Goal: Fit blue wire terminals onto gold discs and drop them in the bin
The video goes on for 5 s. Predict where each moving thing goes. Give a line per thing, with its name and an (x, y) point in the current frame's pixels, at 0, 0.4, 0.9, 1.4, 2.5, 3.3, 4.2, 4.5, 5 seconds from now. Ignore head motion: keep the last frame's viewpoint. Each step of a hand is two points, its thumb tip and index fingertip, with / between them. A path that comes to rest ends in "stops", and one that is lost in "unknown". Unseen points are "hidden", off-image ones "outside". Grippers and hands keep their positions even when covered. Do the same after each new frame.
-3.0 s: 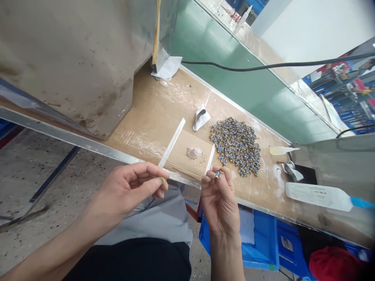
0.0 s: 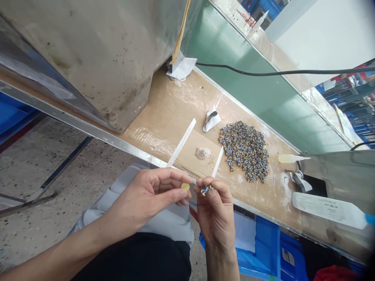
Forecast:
small gold disc: (185, 187) (184, 185) (183, 182) hidden hidden (187, 178) (198, 181) stops
blue and gold terminal: (206, 190) (208, 188) (213, 186) (225, 109) (247, 127) (199, 181) (204, 182) stops
left hand: (190, 191)/(192, 184) (186, 190)/(190, 182) (188, 184)/(189, 176) (209, 109)/(210, 116) (197, 118)/(199, 121) (193, 179)/(193, 175) (201, 187)/(206, 175) (198, 188)/(208, 175) (197, 190)/(209, 178)
right hand: (211, 190)/(213, 186) (212, 189)/(216, 185) (220, 184)/(223, 180) (229, 108)/(224, 105) (250, 127)/(251, 122) (207, 183)/(207, 180) (209, 186)/(211, 183) (209, 185)/(211, 183) (210, 187)/(210, 186)

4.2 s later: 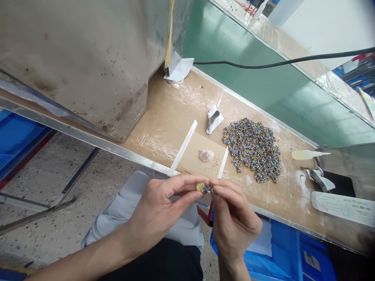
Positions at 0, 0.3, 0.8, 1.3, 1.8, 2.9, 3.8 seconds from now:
blue and gold terminal: (207, 189) (207, 188) (206, 189) (204, 190) (202, 188) (200, 195) (202, 192)
left hand: (203, 195)/(209, 181) (201, 195)/(210, 182) (200, 197)/(211, 184) (199, 196)/(209, 187) (197, 197)/(208, 189) (194, 194)/(204, 194) (201, 191)/(206, 196)
right hand: (213, 192)/(214, 190) (213, 191)/(213, 190) (213, 194)/(212, 193) (211, 198)/(209, 196) (208, 200)/(206, 196) (202, 208)/(198, 204) (207, 205)/(203, 202)

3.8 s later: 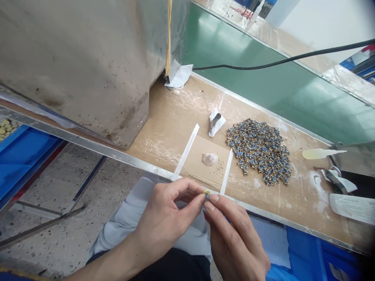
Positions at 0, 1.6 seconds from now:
small gold disc: (207, 192) (214, 203)
blue and gold terminal: (207, 197) (211, 204)
left hand: (205, 196)/(211, 201) (216, 203)/(213, 214)
right hand: (212, 211)/(208, 208) (219, 203)/(216, 199)

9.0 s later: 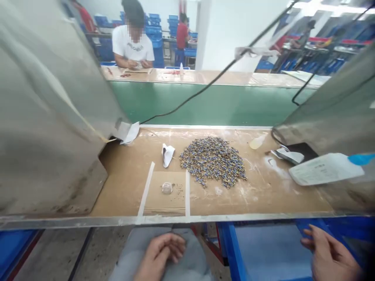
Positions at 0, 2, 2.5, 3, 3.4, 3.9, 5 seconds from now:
blue and gold terminal: hidden hidden hidden (202, 189) (172, 193) (158, 191) (160, 189)

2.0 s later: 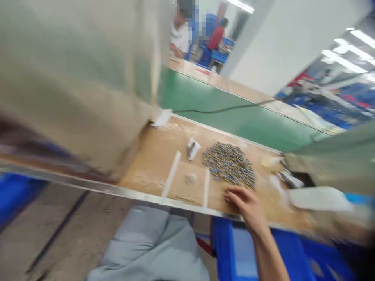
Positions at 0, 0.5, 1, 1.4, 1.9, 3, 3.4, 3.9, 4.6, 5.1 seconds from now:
blue and gold terminal: hidden hidden (228, 187) (209, 183) (196, 178) (197, 176) (197, 175) (199, 176) (199, 181) (196, 177)
right hand: (233, 196)/(232, 194) (235, 185)/(230, 184) (232, 188)/(229, 185) (214, 184)/(212, 180) (201, 178)/(197, 176) (203, 175)/(199, 173) (204, 175)/(200, 174) (206, 175)/(203, 174) (205, 180)/(202, 178) (202, 176)/(198, 174)

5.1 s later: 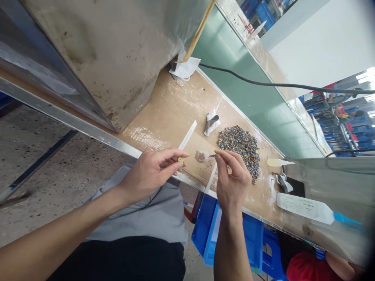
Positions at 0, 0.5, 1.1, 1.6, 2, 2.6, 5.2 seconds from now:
small gold disc: (182, 159) (187, 172) (196, 180) (198, 182) (198, 185) hidden hidden
blue and gold terminal: (212, 155) (209, 178) (204, 182) (204, 183) (204, 184) hidden hidden
left hand: (184, 164)/(189, 157) (190, 176)/(195, 169) (198, 185)/(206, 176) (194, 187)/(206, 176) (196, 189)/(207, 177) (195, 191)/(210, 176) unknown
right hand: (221, 156)/(215, 152) (217, 180)/(216, 174) (210, 186)/(210, 179) (209, 187)/(210, 180) (211, 189)/(211, 182) (207, 190)/(211, 184) (213, 206)/(214, 206)

